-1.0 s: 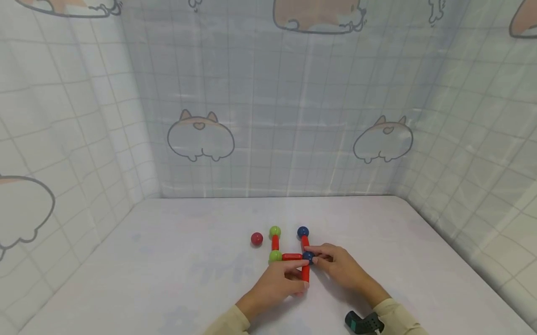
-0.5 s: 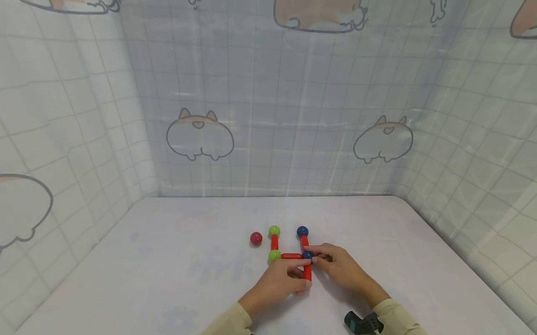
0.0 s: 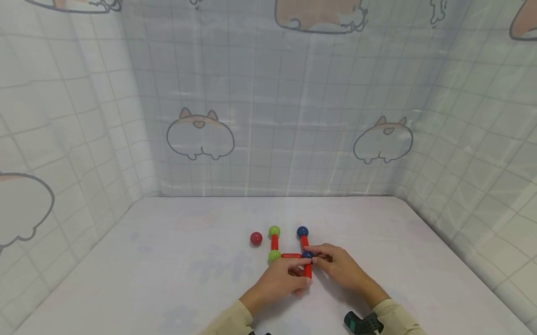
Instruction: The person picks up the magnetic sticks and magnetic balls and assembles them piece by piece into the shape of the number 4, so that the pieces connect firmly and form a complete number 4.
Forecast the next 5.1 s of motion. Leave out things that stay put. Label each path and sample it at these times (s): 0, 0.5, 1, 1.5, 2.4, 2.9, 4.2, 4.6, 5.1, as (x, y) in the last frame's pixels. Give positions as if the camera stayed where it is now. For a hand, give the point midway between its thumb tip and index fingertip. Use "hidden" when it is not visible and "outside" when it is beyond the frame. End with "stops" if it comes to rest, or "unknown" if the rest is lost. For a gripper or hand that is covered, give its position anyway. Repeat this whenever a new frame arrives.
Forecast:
left hand: (306, 274) (303, 276) (303, 278) (303, 280) (299, 274) (263, 242) (252, 243) (251, 245) (249, 245)

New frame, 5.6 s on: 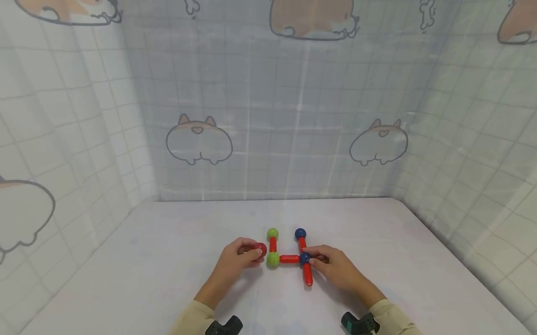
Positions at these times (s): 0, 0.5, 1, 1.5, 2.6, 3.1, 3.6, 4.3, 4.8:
red magnetic ball: (260, 249) (274, 259) (288, 272) (303, 283) (311, 292) stops
left hand: (252, 249) (269, 254) (284, 275) (298, 288) (309, 297) stops

